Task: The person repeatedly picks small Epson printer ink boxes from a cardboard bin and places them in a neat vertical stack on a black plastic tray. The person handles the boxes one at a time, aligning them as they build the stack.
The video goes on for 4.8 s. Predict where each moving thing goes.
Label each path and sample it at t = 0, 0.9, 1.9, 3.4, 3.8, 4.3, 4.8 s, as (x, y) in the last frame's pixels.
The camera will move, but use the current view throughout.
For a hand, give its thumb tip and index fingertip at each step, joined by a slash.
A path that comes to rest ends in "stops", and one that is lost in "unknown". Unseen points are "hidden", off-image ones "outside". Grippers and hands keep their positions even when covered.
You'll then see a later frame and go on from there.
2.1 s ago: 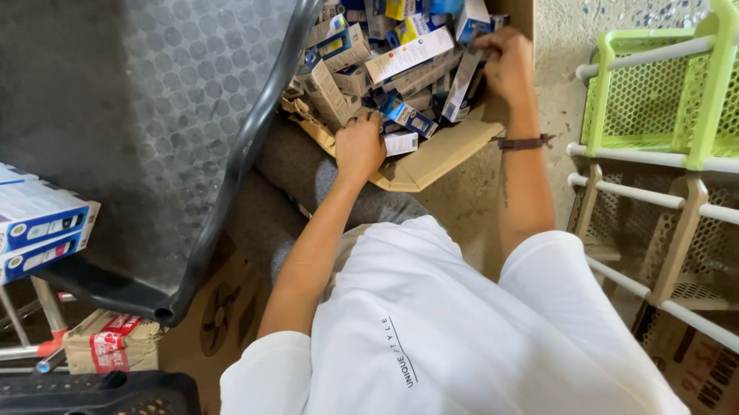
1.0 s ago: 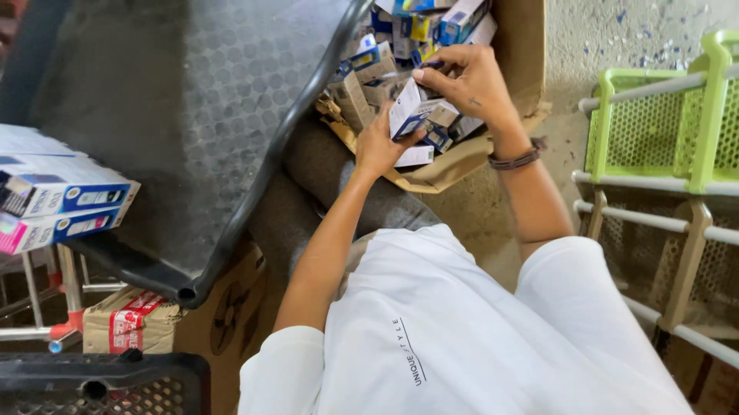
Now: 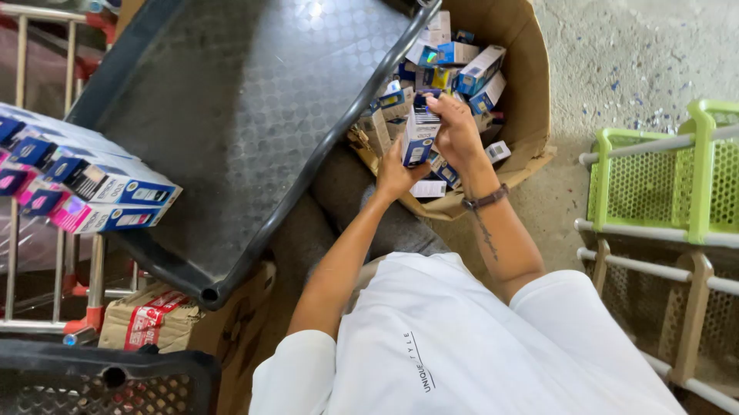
Epson ink box with black top: (420, 130) (162, 186) (115, 226) (121, 224) (101, 239) stops
left hand: (429, 165)/(412, 136) (201, 218)/(123, 217) (126, 250)/(111, 228) (122, 255)/(115, 227) (142, 266)/(87, 245) (393, 156)/(393, 150) (404, 178)/(396, 166)
right hand: (432, 103)/(425, 98) (191, 205)/(168, 179) (155, 230)/(130, 214) (166, 227)/(152, 215) (189, 206)/(182, 187) (420, 98)/(415, 94) (382, 112)/(381, 93)

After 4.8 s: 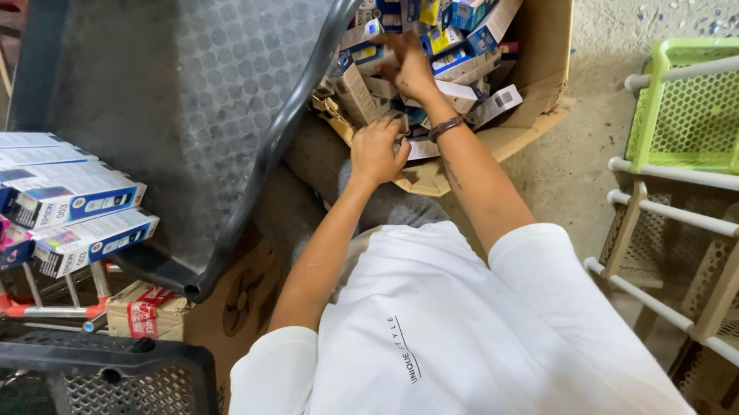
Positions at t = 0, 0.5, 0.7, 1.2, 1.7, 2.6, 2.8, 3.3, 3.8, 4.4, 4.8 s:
Epson ink box with yellow top: hidden (437, 40) (445, 56) (434, 129) (444, 149) stops
Epson ink box with yellow top: hidden hidden hidden hidden hidden (458, 69) (448, 70) (418, 132) stops
Epson ink box with cyan top: hidden hidden hidden hidden (419, 68) (419, 68) (419, 68) (419, 68) (410, 75) (343, 108) (354, 113)
left hand: (406, 143)/(398, 129) (404, 138)/(397, 105) (406, 137)/(391, 95) (399, 143)/(397, 115) (401, 142)/(401, 128) (402, 140)/(397, 112) (409, 138)/(390, 91) (409, 143)/(405, 134) (406, 141)/(401, 129) (410, 136)/(403, 110) (426, 137)/(391, 90)
right hand: (379, 60)/(378, 34) (487, 6)/(468, 21) (481, 13)/(464, 29) (432, 73)/(430, 86) (506, 22)/(500, 10) (468, 38)/(469, 45) (471, 29)/(455, 29) (453, 77)/(461, 81) (447, 67)/(492, 58) (466, 39)/(491, 26) (502, 44)/(489, 36)

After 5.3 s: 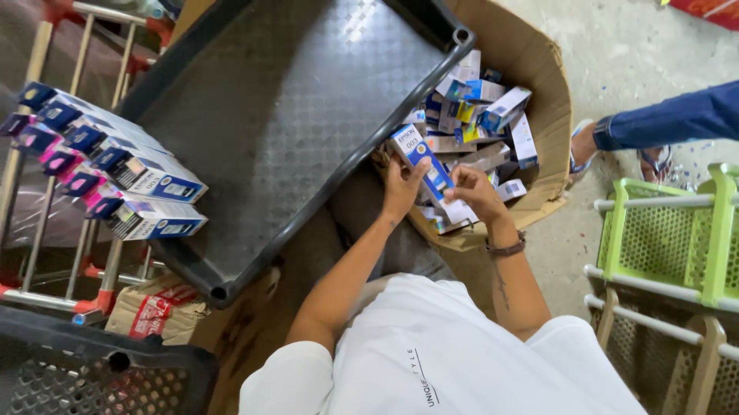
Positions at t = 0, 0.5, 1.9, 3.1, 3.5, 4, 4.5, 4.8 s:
Epson ink box with cyan top: (423, 165) (337, 248) (158, 206) (188, 183) (170, 193) stops
left hand: (424, 162)/(417, 151) (389, 211)/(383, 188) (200, 216)/(145, 221) (212, 212)/(165, 217) (181, 220)/(124, 231) (158, 226)/(95, 266) (45, 364)/outside (40, 383)/outside
right hand: (448, 194)/(453, 183) (414, 249)/(390, 210) (211, 213)/(187, 191) (208, 204)/(180, 178) (293, 166)/(284, 149) (450, 140)/(451, 138) (317, 176)/(312, 177) (273, 213)/(261, 214)

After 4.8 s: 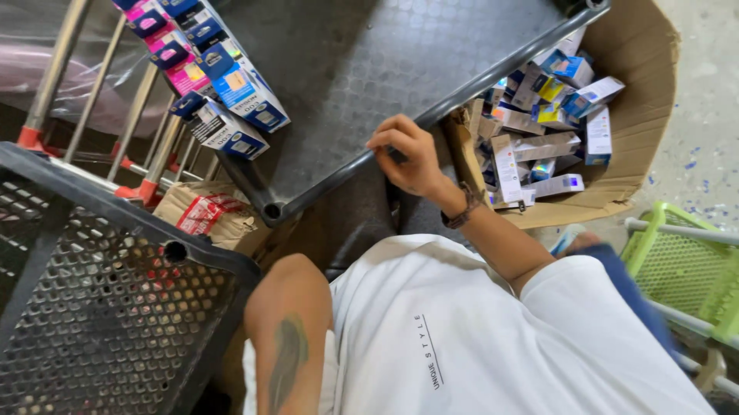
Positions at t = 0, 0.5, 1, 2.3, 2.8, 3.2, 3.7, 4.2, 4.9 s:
Epson ink box with yellow top: (506, 169) (506, 169) (506, 169) (506, 169) (506, 169) (506, 169) (506, 169) (506, 169) (540, 196)
left hand: (165, 242)/(84, 255) (199, 217)/(163, 203) (172, 216)/(138, 165) (261, 145)/(226, 136) (263, 141)/(226, 133) (264, 140)/(228, 131) (275, 145)/(214, 144) (533, 180)/(531, 181) (511, 202)/(538, 176)
right hand: (380, 146)/(373, 143) (358, 146)/(351, 145) (343, 143)/(337, 141) (286, 132)/(269, 88) (288, 125)/(268, 92) (291, 129)/(272, 92) (318, 124)/(313, 79) (518, 153)/(517, 147) (539, 203)/(553, 185)

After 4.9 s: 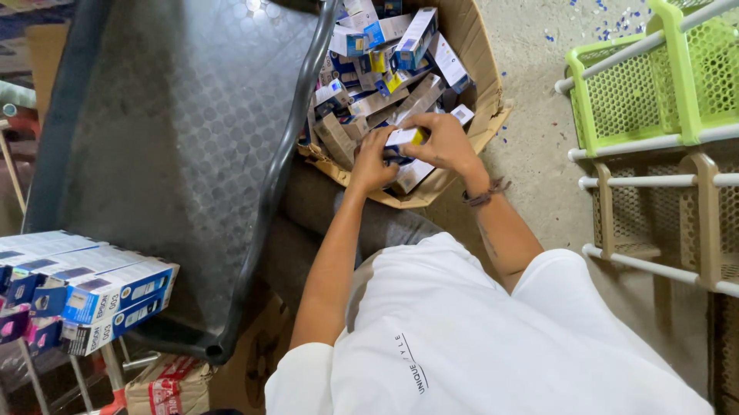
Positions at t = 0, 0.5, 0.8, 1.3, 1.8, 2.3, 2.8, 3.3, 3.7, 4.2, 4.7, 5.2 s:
Epson ink box with yellow top: (405, 142) (391, 128) (386, 127) (336, 138) (125, 299) (109, 326) (111, 318) (112, 310) (105, 314) (115, 321) stops
left hand: (390, 162)/(391, 126) (398, 139)/(392, 135) (384, 132)/(388, 130) (336, 171)/(326, 140) (147, 328)/(99, 319) (108, 359)/(88, 334) (114, 343)/(102, 316) (117, 337)/(108, 309) (111, 350)/(94, 324) (243, 235)/(228, 227) (338, 112)/(340, 105) (343, 110)/(334, 105)
right hand: (404, 152)/(405, 126) (399, 92)/(400, 84) (396, 87)/(389, 84) (337, 159)/(326, 105) (150, 311)/(109, 289) (127, 333)/(80, 325) (124, 328)/(84, 319) (131, 317)/(106, 307) (143, 311)/(111, 299) (240, 205)/(227, 201) (352, 109)/(350, 101) (343, 114)/(340, 104)

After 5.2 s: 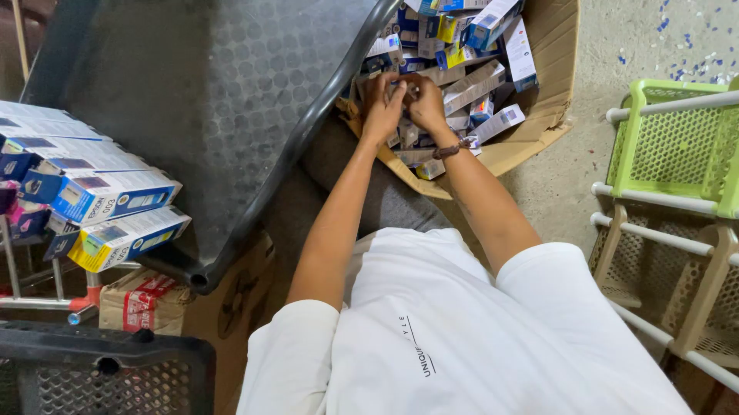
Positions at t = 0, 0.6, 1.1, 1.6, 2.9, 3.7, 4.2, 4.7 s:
Epson ink box with magenta top: (404, 90) (452, 68) (409, 84) (406, 90) (156, 201) (145, 195) (141, 194) (137, 185)
left hand: (404, 87)/(397, 78) (417, 91)/(386, 57) (419, 97)/(397, 61) (404, 100)/(382, 70) (183, 250)/(131, 245) (160, 235)/(128, 224) (166, 233)/(130, 221) (193, 239)/(125, 254)
right hand: (401, 91)/(402, 79) (496, 61)/(478, 54) (434, 65)/(422, 77) (425, 75)/(416, 85) (183, 217)/(155, 191) (174, 213)/(143, 194) (165, 218)/(138, 194) (213, 190)/(183, 162)

